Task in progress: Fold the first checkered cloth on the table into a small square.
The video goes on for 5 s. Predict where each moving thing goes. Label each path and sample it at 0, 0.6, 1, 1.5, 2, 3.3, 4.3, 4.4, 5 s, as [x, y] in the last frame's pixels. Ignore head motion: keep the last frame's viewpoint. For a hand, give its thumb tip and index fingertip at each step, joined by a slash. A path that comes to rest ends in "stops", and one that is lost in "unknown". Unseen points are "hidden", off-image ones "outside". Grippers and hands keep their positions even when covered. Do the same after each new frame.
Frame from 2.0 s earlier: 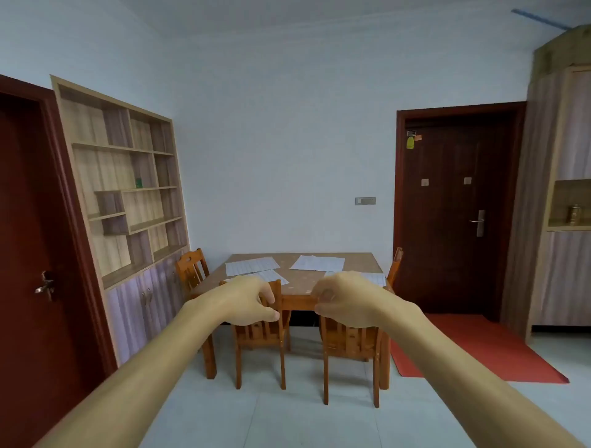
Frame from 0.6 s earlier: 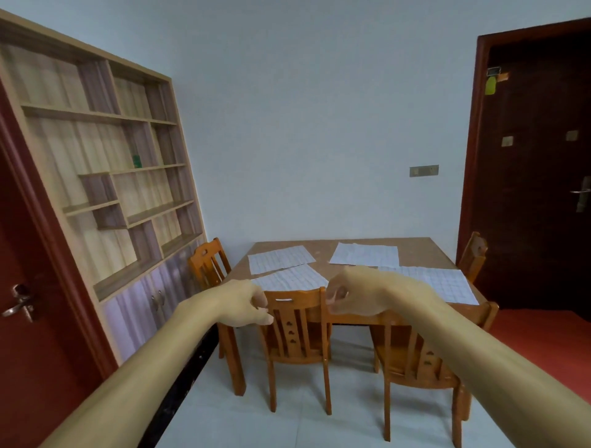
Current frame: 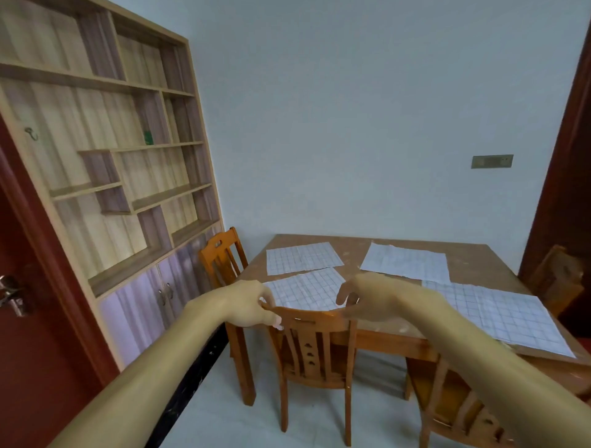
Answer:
left hand: [282, 321]/[274, 307] [258, 267]/[257, 264] [261, 261]/[259, 262] [274, 256]/[274, 258] [270, 275]/[272, 277] [265, 311]/[276, 307] [271, 274]/[272, 279] [273, 274]/[272, 279] [284, 268]/[283, 271]
right hand: [340, 313]/[334, 302] [284, 253]/[284, 251] [284, 249]/[285, 248] [294, 249]/[294, 249] [289, 272]/[289, 274] [269, 308]/[284, 297] [288, 292]/[307, 287] [296, 294]/[312, 285] [333, 291]/[340, 290]

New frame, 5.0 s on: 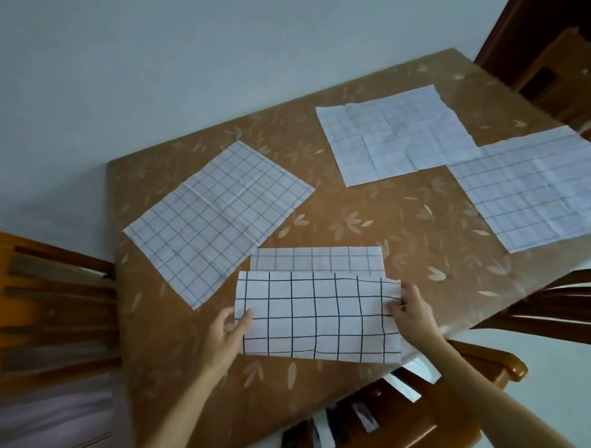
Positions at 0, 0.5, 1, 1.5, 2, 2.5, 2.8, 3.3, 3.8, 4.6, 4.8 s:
white checkered cloth: [318, 308] [324, 302] [325, 302] [323, 302] [324, 302] [320, 300] [317, 300] [317, 301] [307, 336] [300, 341] [299, 339]
left hand: [251, 312]/[243, 306] [269, 320]/[255, 313] [272, 308]/[251, 306] [328, 304]/[314, 282] [305, 322]/[287, 296] [396, 339]/[391, 319] [387, 331]/[393, 320] [383, 348]/[367, 324] [306, 399]/[309, 402] [258, 383]/[256, 378] [259, 383]/[254, 381]
right hand: [391, 302]/[396, 287] [380, 263]/[385, 250] [378, 253]/[389, 246] [335, 302]/[332, 280] [369, 298]/[369, 272] [404, 278]/[391, 266] [429, 289]/[412, 280] [389, 316]/[384, 319] [371, 395]/[359, 369] [338, 337]/[343, 336] [332, 324]/[340, 327]

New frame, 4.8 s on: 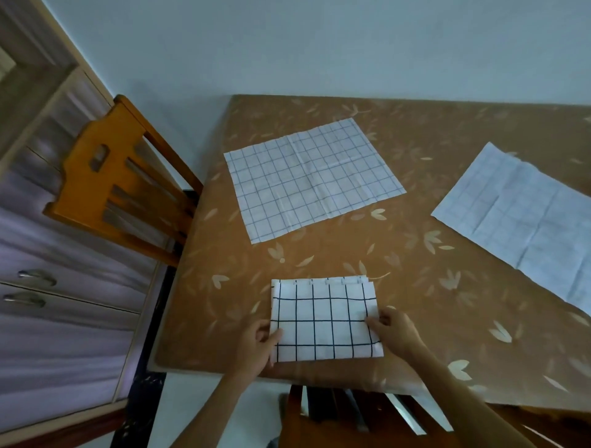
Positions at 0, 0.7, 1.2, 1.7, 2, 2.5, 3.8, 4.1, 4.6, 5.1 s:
white checkered cloth: [325, 319] [321, 316] [319, 316] [319, 314] [321, 315] [315, 316] [310, 332] [316, 340] [327, 343] [324, 331]
left hand: [282, 330]/[278, 326] [273, 325]/[271, 330] [263, 318]/[256, 319] [311, 325]/[310, 297] [312, 327]/[306, 295] [295, 331]/[287, 297] [272, 337]/[267, 332] [276, 355]/[278, 350] [286, 360]/[296, 337] [291, 356]/[292, 362]
right hand: [368, 319]/[374, 327] [362, 308]/[376, 311] [361, 306]/[377, 310] [363, 299]/[379, 308] [312, 312]/[311, 285] [340, 313]/[347, 285] [342, 372]/[326, 337] [349, 383]/[341, 354] [367, 364]/[351, 347] [356, 341]/[360, 354]

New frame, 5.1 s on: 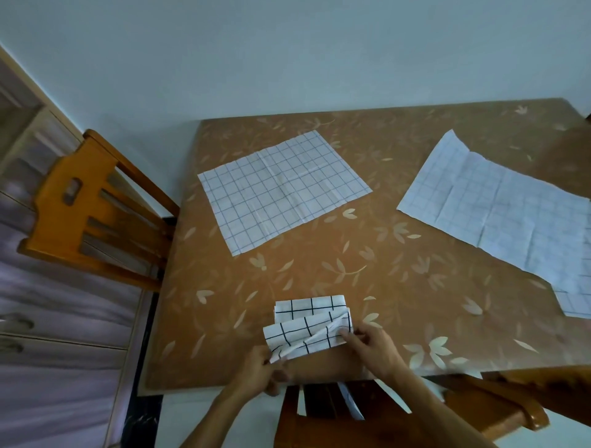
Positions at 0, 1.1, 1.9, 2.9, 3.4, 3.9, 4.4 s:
white checkered cloth: [309, 328] [315, 330] [317, 330] [317, 335] stops
left hand: [281, 357]/[283, 363] [284, 353]/[286, 360] [284, 349]/[285, 359] [279, 345]/[268, 346] [323, 347]/[328, 322] [307, 355]/[300, 320] [308, 352]/[303, 317]
right hand: [340, 332]/[345, 344] [350, 332]/[353, 336] [350, 339]/[358, 326] [355, 344]/[370, 336] [345, 334]/[345, 314] [332, 341]/[341, 313] [334, 314]/[339, 298]

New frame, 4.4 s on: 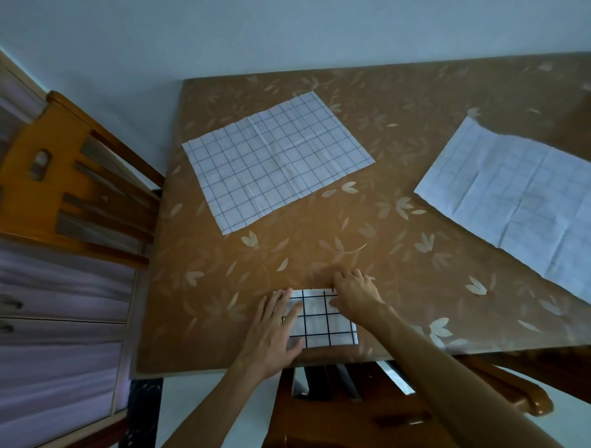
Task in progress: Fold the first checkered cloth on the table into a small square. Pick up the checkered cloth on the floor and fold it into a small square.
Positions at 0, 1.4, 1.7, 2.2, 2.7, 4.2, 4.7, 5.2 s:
white checkered cloth: [317, 318] [338, 305] stops
left hand: [304, 336]/[299, 299] [317, 321]/[324, 320] [314, 311]/[316, 308] [315, 300]/[309, 287] [324, 314]/[334, 291] [320, 312]/[325, 303] [333, 347]/[337, 340] outside
right hand: [331, 295]/[336, 278] [378, 336]/[362, 321] [363, 307]/[369, 320] [361, 297]/[367, 313] [360, 293]/[368, 311] [370, 321]/[363, 306] [390, 356]/[378, 336] outside

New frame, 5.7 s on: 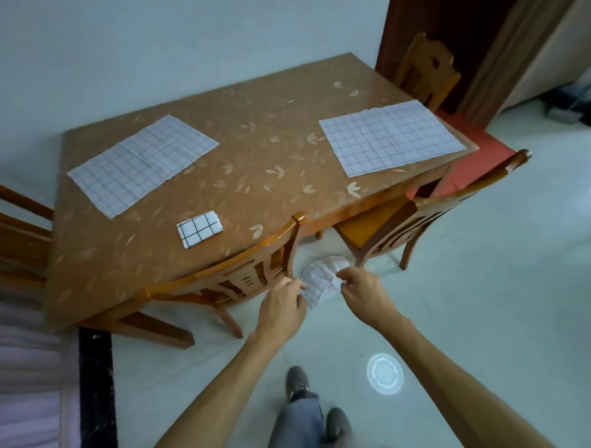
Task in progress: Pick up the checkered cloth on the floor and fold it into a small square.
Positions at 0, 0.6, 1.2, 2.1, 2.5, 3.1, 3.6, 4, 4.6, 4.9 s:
white checkered cloth: [321, 278] [321, 278] [321, 278] [337, 281] [353, 231] [299, 181] [258, 155] [251, 141] [273, 121] [254, 123]
left hand: [302, 291]/[306, 285] [321, 296]/[324, 291] [322, 307]/[322, 299] [337, 253]/[340, 250] [343, 172]/[336, 186] [236, 136]/[236, 129] [188, 140]/[186, 131] [201, 119]/[199, 116] [229, 98]/[241, 85] [220, 95]/[218, 80]
right hand: [346, 282]/[337, 274] [346, 300]/[340, 297] [326, 297]/[320, 293] [342, 274]/[345, 272] [363, 207]/[371, 216] [321, 162]/[334, 160] [310, 141]/[316, 137] [295, 140]/[293, 131] [242, 107]/[227, 94] [223, 97]/[220, 96]

